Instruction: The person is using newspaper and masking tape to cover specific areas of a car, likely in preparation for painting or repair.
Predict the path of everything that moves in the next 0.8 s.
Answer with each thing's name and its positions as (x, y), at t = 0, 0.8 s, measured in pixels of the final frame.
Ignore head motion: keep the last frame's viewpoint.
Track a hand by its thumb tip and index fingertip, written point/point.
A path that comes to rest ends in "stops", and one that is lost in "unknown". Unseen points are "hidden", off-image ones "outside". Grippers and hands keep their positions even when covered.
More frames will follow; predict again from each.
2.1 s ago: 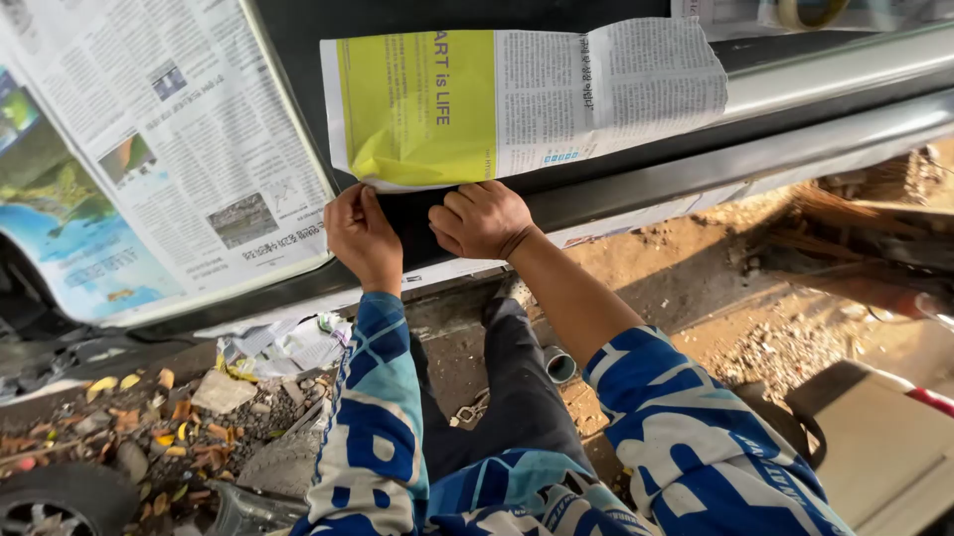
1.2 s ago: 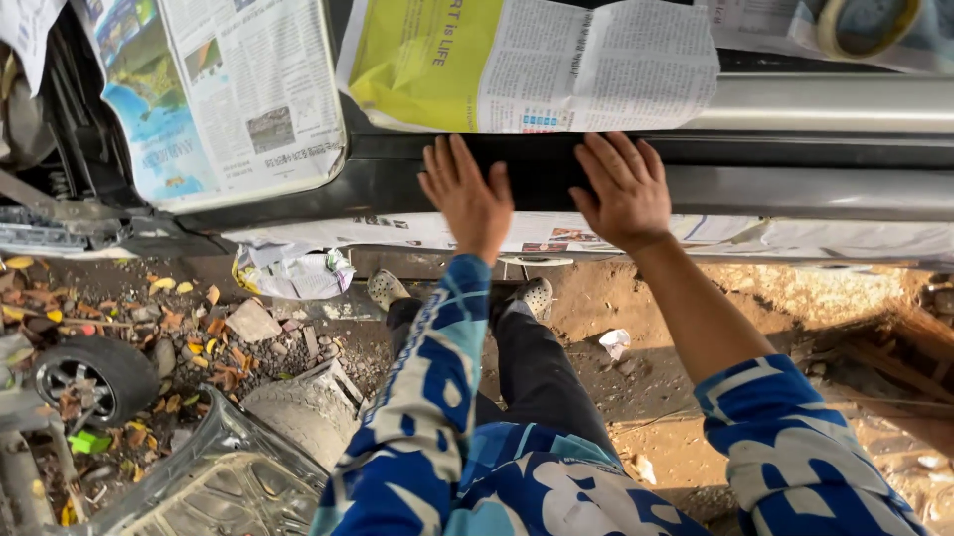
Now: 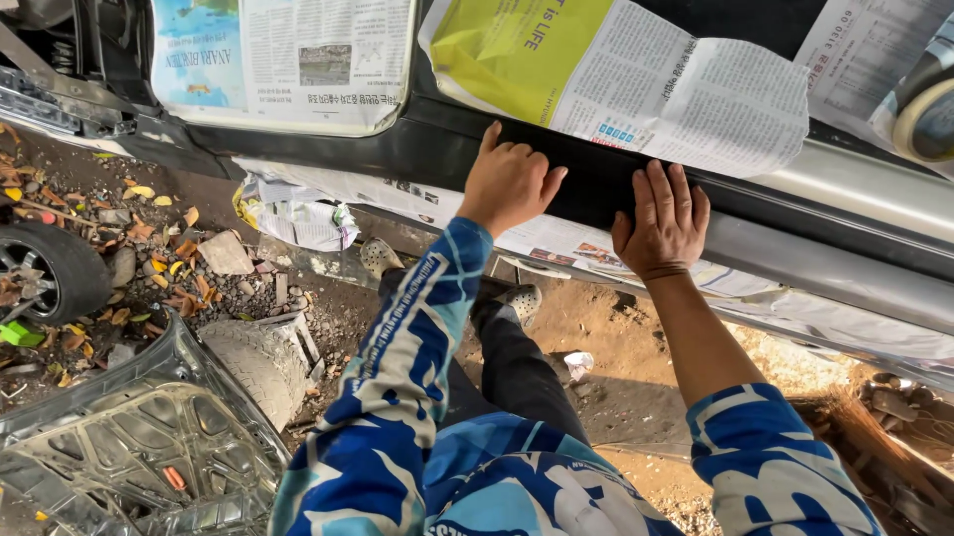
left hand: (560, 166)/(534, 174) (640, 248)/(597, 238)

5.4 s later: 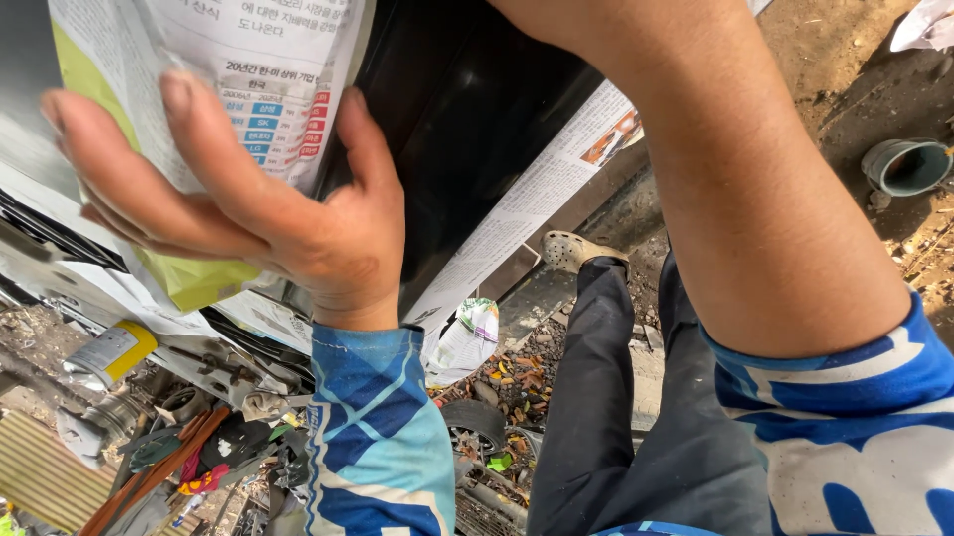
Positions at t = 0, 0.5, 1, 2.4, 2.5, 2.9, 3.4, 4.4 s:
newspaper strip with lime-green ad: (231, 74) (239, 80) (174, 99) (251, 284) (253, 287) (289, 270) (293, 269) (287, 214)
left hand: (326, 144)/(174, 102) (318, 106)/(130, 69) (330, 140)/(122, 87) (270, 372)/(260, 374) (272, 372)/(263, 374) (278, 370)/(275, 371) (273, 368)/(266, 370) (292, 333)/(300, 322)

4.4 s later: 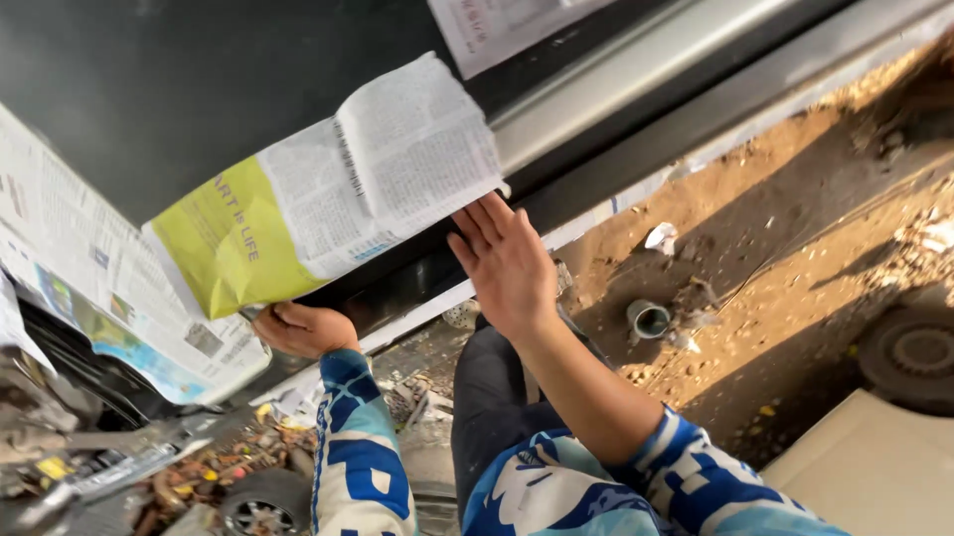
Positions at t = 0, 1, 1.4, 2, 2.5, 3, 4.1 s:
newspaper strip with lime-green ad: (320, 194) (345, 190) (331, 208) (305, 221) (323, 199) (302, 213) (301, 231)
left hand: (277, 303)/(277, 299) (288, 295)/(295, 305) (269, 313)/(272, 315) (256, 329)/(218, 336) (179, 303)/(152, 283) (178, 315)/(158, 287) (194, 300)/(198, 292)
right hand: (516, 219)/(475, 195) (579, 155)/(480, 143) (437, 258)/(428, 237) (285, 161)/(287, 131) (253, 157)/(237, 130) unknown

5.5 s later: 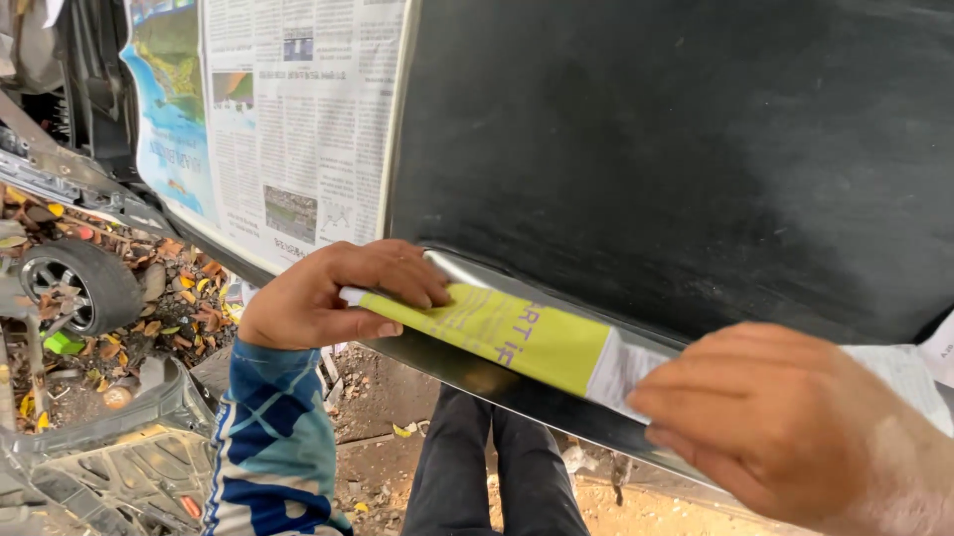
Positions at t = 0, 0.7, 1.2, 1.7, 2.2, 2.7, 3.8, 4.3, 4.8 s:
newspaper strip with lime-green ad: (634, 380) (639, 360) (630, 348) (638, 361) (640, 385) (637, 388) (631, 397) (646, 410) (634, 380)
left hand: (398, 331)/(416, 310) (440, 227)/(444, 233) (437, 241)/(451, 220) (425, 242)/(442, 239) (441, 270)/(447, 266) (448, 256)/(442, 263) (520, 324)/(538, 279) (550, 349)/(544, 310) (523, 330)/(525, 298)
right hand: (660, 450)/(639, 391) (662, 373)/(658, 328) (676, 346)/(628, 307) (683, 368)/(628, 314) (698, 405)/(641, 350) (690, 455)/(648, 396) (675, 452)/(648, 386) (695, 466)/(708, 439) (683, 387)/(699, 373)

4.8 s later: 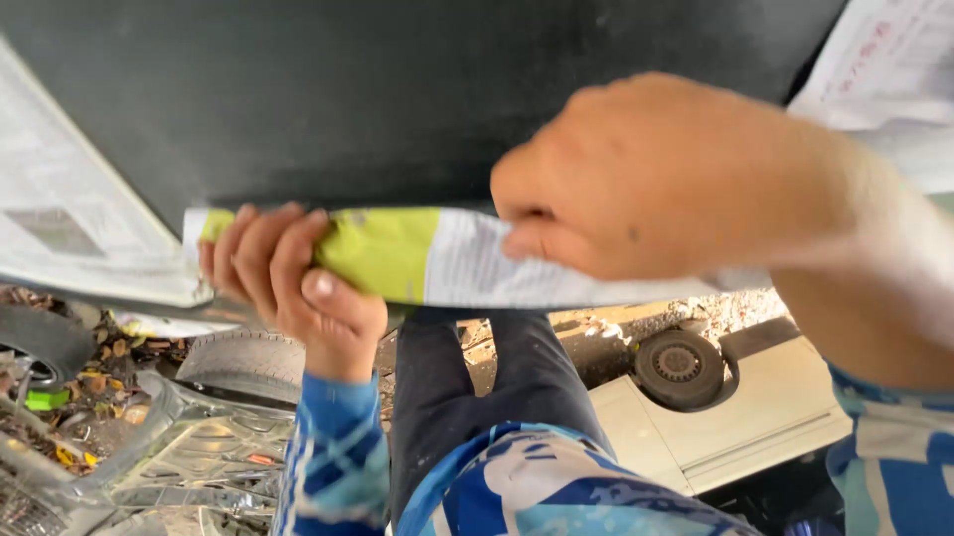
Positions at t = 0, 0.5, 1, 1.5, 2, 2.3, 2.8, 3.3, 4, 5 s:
newspaper strip with lime-green ad: (477, 261) (481, 249) (500, 288) (514, 258) (506, 259) (509, 255) (500, 240) (498, 245) (447, 278) (254, 312)
left hand: (322, 263)/(329, 218) (311, 280)/(296, 216) (296, 305)/(286, 230) (317, 274)/(318, 210) (319, 280)/(323, 218) (336, 280)/(329, 217) (346, 253)/(346, 199) (324, 253)/(321, 197) (316, 253)/(266, 236) (214, 265)/(166, 251)
right hand: (521, 248)/(544, 220) (557, 273)/(509, 198) outside outside outside outside outside (480, 447)/(448, 388) (176, 201)/(160, 166) (218, 223)/(199, 195)

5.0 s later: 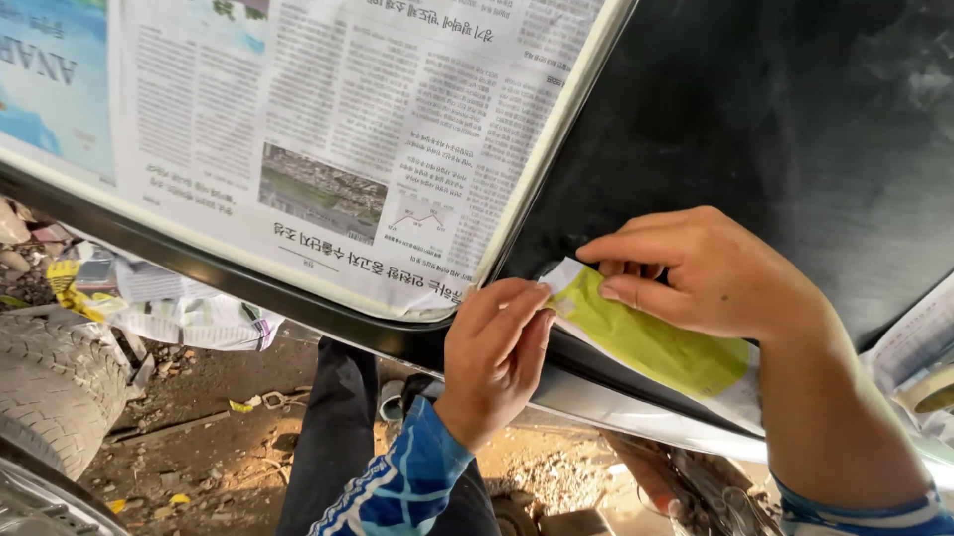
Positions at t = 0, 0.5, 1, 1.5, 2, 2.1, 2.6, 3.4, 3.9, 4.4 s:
newspaper strip with lime-green ad: (742, 395) (699, 369) (704, 369) (711, 375) (707, 373) (705, 373) (698, 375) stops
left hand: (548, 309)/(545, 286) (556, 308)/(547, 286) (563, 294)/(563, 257) (566, 299)/(555, 274) (557, 310)/(557, 281) (556, 306)/(555, 280) (556, 298)/(546, 277) (552, 297)/(540, 284) (550, 294)/(544, 279) (564, 294)/(547, 286)
right hand: (607, 288)/(585, 255) (602, 287)/(584, 252) (591, 302)/(582, 280) (589, 301)/(590, 285) (590, 300)/(587, 289) (589, 296)/(583, 281) (579, 291)/(579, 271) (588, 295)/(584, 282) (582, 295)/(570, 277) (578, 302)/(582, 281)

